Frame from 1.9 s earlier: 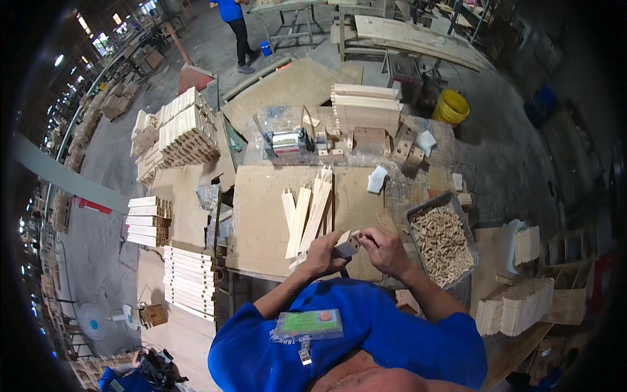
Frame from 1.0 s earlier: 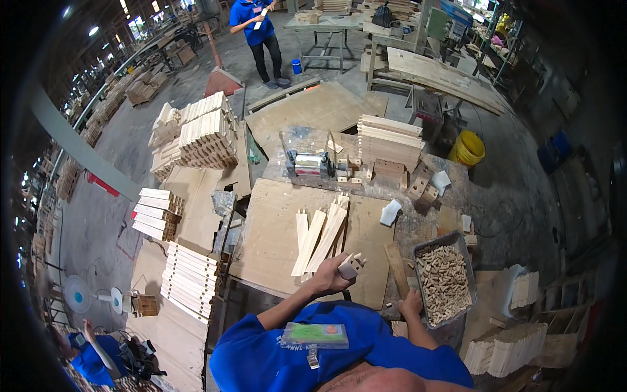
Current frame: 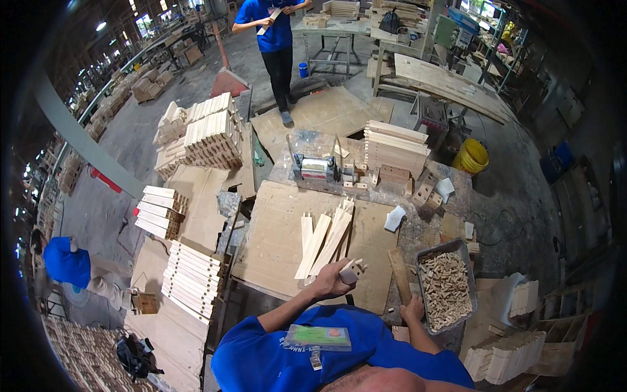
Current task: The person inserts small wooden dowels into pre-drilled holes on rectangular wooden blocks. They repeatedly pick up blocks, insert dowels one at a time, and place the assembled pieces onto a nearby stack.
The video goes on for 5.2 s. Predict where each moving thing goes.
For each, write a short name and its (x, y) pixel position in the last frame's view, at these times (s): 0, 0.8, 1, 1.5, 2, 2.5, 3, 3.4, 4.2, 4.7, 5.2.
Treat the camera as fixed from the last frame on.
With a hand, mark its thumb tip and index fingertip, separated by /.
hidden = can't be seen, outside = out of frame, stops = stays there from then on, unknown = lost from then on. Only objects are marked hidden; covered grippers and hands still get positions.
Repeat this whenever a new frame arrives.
small bundle of drilled wooden slats: (344, 273) (345, 273) (349, 274) (358, 273) (345, 253) (348, 251) (322, 254) (322, 266) (340, 253) (347, 261) (353, 270)
long wooden hammering stick: (400, 275) (400, 275) (402, 277) (402, 277) (464, 232) (467, 226) (404, 258) (395, 248) stops
small wooden dowel: (364, 267) (365, 266) (364, 262) (362, 251) (359, 241) hidden hidden hidden hidden hidden hidden
small wooden dowel: hidden hidden hidden hidden hidden hidden hidden (367, 247) (373, 243) (370, 253) (375, 265)
left hand: (355, 282)/(357, 268) (358, 280)/(356, 269) (363, 278)/(360, 270) (372, 277)/(371, 268) (354, 258)/(347, 251) (355, 259)/(347, 251) (331, 261)/(326, 252) (330, 272)/(326, 262) (348, 261)/(346, 248) (353, 270)/(348, 260) (358, 277)/(352, 265)
right hand: (401, 307)/(413, 295) (401, 307)/(413, 296) (402, 308)/(414, 297) (396, 306)/(408, 301) (431, 270)/(449, 266) (423, 270)/(437, 259) (396, 284)/(410, 275) (365, 248)/(369, 241) (372, 242)/(372, 241) (374, 255)/(373, 251) (378, 265)/(380, 261)

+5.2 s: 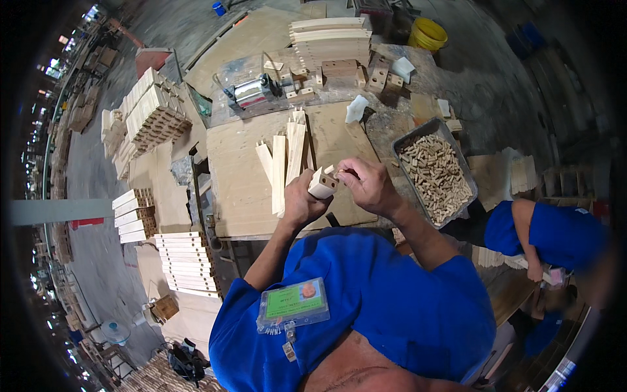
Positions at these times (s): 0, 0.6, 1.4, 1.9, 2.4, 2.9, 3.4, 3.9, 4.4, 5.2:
small bundle of drilled wooden slats: (321, 185) (315, 187) (304, 176) (302, 178) (300, 177) (264, 171) (289, 193) (301, 188) (307, 190) (315, 192)
long wooden hammering stick: (363, 148) (363, 148) (403, 111) (434, 109) (343, 170) (376, 170) (363, 158) stops
small wooden dowel: (338, 174) (328, 175) (314, 161) (312, 164) hidden hidden hidden hidden hidden hidden
small wooden dowel: hidden hidden hidden hidden hidden hidden hidden hidden (441, 164) (357, 180)
left hand: (330, 192)/(318, 181) (328, 191)/(319, 182) (314, 181)/(307, 173) (311, 181)/(305, 172) (311, 183)/(304, 170) (277, 152)/(266, 146) (305, 186)/(298, 180) (316, 192)/(307, 183) (322, 195)/(313, 185) (331, 197)/(321, 179)
right hand: (342, 174)/(343, 168) (346, 175)/(342, 161) (388, 169)/(400, 155) (395, 170)/(405, 160) (375, 196)/(383, 180) (380, 203)/(391, 188) (429, 176)/(435, 171) (421, 174)/(424, 178) (447, 159)/(441, 159) (352, 182)/(359, 179)

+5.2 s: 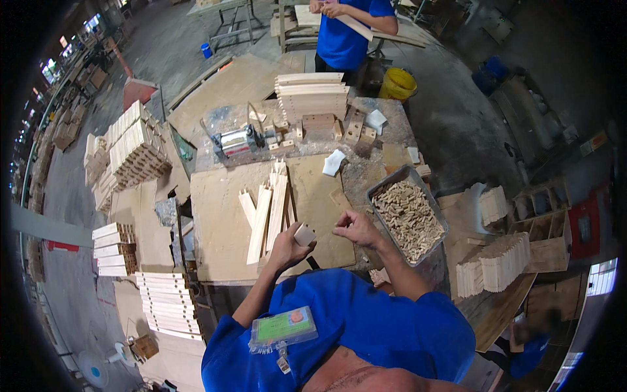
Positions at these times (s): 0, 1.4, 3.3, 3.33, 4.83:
long wooden hammering stick: (344, 206) (344, 206) (344, 206) (344, 206) (349, 218)
small wooden dowel: (338, 226) (314, 229) (312, 227) (312, 229) hidden
small wooden dowel: hidden (341, 226) (324, 230) (324, 230) hidden
right hand: (333, 229)/(339, 226) (338, 223)/(337, 220) (326, 232)/(328, 230) (325, 232)/(327, 229) (347, 237)/(360, 224)

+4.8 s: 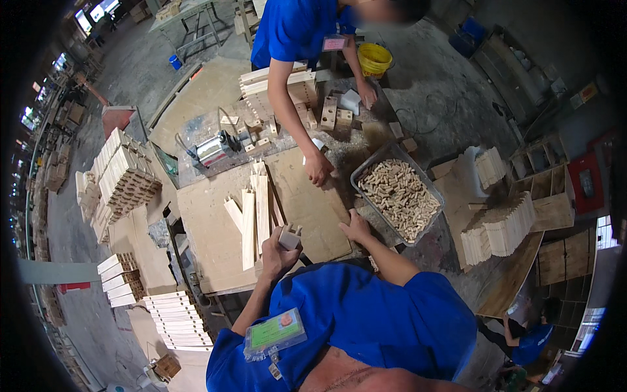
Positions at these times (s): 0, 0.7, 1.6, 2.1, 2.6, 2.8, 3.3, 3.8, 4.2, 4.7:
small bundle of drilled wooden slats: (288, 241) (283, 221) (259, 206) (253, 228) stops
long wooden hammering stick: (339, 206) (378, 165) (349, 195) (353, 231) (351, 229) (353, 230) (351, 227) (350, 227) (357, 210) (351, 210)
single wooden slat with dowels: hidden hidden hidden (325, 120) (310, 120) (324, 140) (300, 230) (313, 214) (317, 222) (314, 216)
left hand: (299, 239)/(289, 235) (288, 225)/(279, 218) (269, 207)/(250, 189) (329, 139)/(307, 124) (320, 129)/(316, 124) (315, 147)/(311, 143) (320, 190)/(316, 188) (317, 227)/(313, 217) (305, 231)/(303, 226) (309, 230)/(307, 225)
right hand: (339, 225)/(350, 210) (368, 220)/(369, 213) (357, 226)/(367, 217) (358, 255)/(368, 247) (360, 257)/(372, 247) (362, 260)/(377, 250) (359, 255)/(371, 242) (357, 255)/(369, 243) (360, 241)/(368, 231) (357, 236)/(369, 223)

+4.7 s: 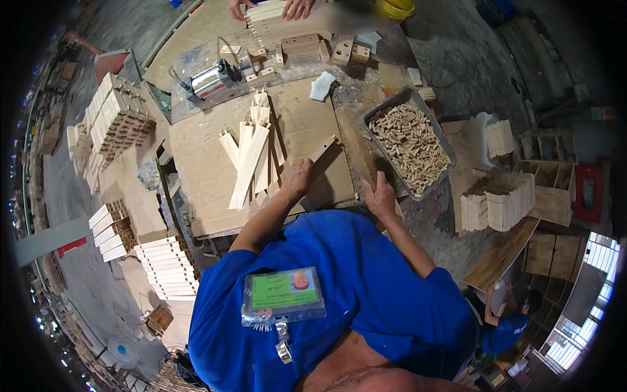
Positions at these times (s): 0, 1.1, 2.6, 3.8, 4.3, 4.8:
single wooden slat with dowels: (317, 155) (319, 153) (292, 144) (257, 164) stops
left hand: (310, 169)/(309, 164) (308, 169)/(307, 163) (297, 143)/(299, 138) (253, 225)/(247, 222) (207, 283)/(193, 299) (202, 282)/(185, 298)
right hand: (363, 182)/(376, 169) (359, 179)/(372, 166) (359, 183)/(369, 179) (358, 175)/(369, 152) (355, 175)/(366, 151) (358, 185)/(375, 158)

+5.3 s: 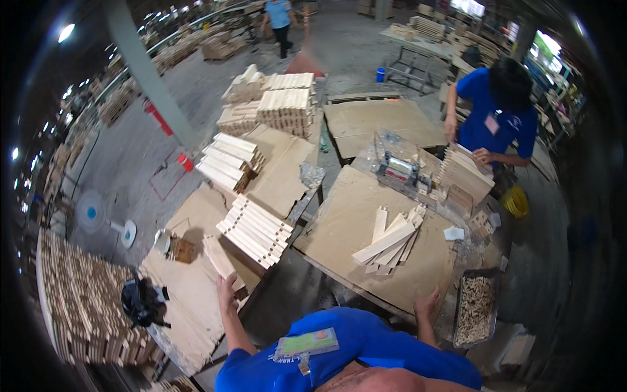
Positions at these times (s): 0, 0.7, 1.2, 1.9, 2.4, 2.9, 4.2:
thick bundle of drilled wooden slats: (224, 265) (404, 278) (471, 280) (431, 269) (435, 279) (440, 293) (444, 294)
small wooden dowel: hidden hidden hidden hidden hidden (460, 292) (447, 292)
left hand: (237, 270)/(225, 262) (390, 287)/(385, 270) (454, 300)/(464, 267) (420, 280)/(426, 266) (425, 290)/(431, 276) (428, 303)/(438, 286) (431, 306)/(441, 287)
right hand: (418, 294)/(437, 284) (396, 287)/(402, 269) (441, 288)/(458, 279) (462, 321)/(466, 321) (461, 314)/(464, 314) (461, 295)/(462, 292) (458, 300)/(458, 301)

